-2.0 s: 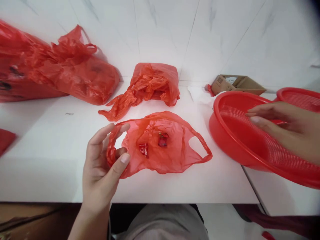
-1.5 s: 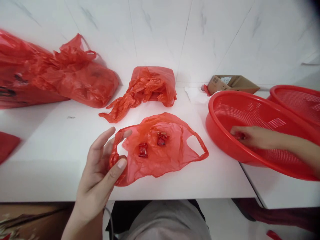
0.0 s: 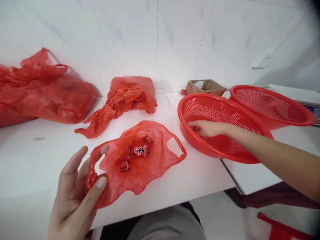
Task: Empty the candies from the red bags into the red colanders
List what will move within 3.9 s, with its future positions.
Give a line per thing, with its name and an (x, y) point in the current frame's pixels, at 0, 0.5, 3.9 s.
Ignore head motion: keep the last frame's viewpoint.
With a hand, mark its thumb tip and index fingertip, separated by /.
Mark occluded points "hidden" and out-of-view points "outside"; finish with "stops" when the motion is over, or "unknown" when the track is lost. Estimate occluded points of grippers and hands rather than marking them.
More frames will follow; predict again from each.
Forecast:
small red wrapped candy: (195, 128) (168, 133) hidden
left hand: (104, 175)/(85, 149) (111, 176)/(90, 147) unknown
right hand: (196, 125)/(191, 125) (161, 141)/(152, 131) unknown

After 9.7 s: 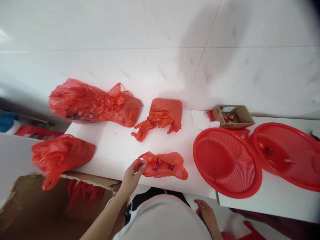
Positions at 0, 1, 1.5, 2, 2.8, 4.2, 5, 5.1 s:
red plastic bag: (162, 165) (158, 167) (158, 169) (155, 170) (142, 185) (146, 168) (156, 169) (156, 170)
left hand: (146, 166)/(146, 167) (142, 163)/(141, 164) (138, 168)/(139, 169) (134, 168)/(136, 168) unknown
right hand: (195, 197)/(193, 203) (210, 184)/(191, 182) (165, 229)/(156, 232) (172, 172)/(173, 162) (146, 187)/(141, 178) (171, 150)/(174, 159) (163, 172)/(165, 162) (165, 171)/(165, 164)

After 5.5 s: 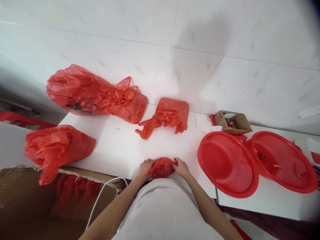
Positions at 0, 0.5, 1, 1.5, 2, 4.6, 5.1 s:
red plastic bag: (162, 167) (163, 170) (163, 170) (165, 170) (160, 164) (119, 131) (119, 131)
red plastic colander: (283, 161) (283, 161) (283, 161) (283, 161) (283, 161) (203, 145) (221, 154)
red candy packet with white dots: hidden hidden hidden hidden hidden (185, 151) (202, 156)
small white-labelled candy: hidden hidden hidden hidden hidden (185, 159) (202, 163)
right hand: (173, 164)/(173, 164) (168, 164)/(169, 162) (167, 162)/(169, 160) (171, 157)/(171, 163) (183, 151)/(181, 158) (217, 178)/(215, 174) (219, 179)/(220, 177)

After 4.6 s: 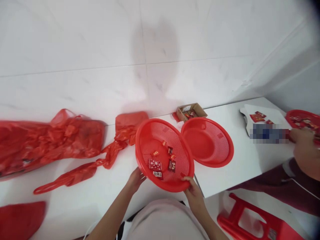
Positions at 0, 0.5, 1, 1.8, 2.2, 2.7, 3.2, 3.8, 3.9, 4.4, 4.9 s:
red plastic bag: hidden hidden hidden (137, 145) (137, 148) (144, 149) (137, 183) (126, 199) (118, 196) (134, 188) (134, 200)
red plastic colander: (165, 155) (187, 153) (194, 151) stops
red candy packet with white dots: (155, 165) (176, 159) (180, 154) stops
small white-labelled candy: (158, 174) (177, 167) (178, 160) stops
right hand: (183, 185)/(182, 180) (190, 180)/(193, 175) (155, 184)/(155, 177) (136, 150)/(135, 153) (140, 183)/(142, 189) (150, 158)/(153, 146) (136, 173)/(137, 180) (145, 174)/(148, 174) (134, 187)/(139, 177) (157, 165)/(155, 161) unknown

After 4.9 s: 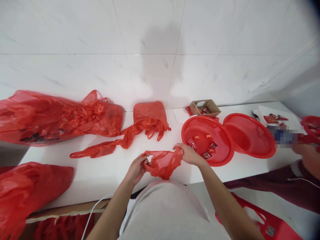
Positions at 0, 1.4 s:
left hand: (148, 156)/(151, 156) (150, 162)/(144, 146)

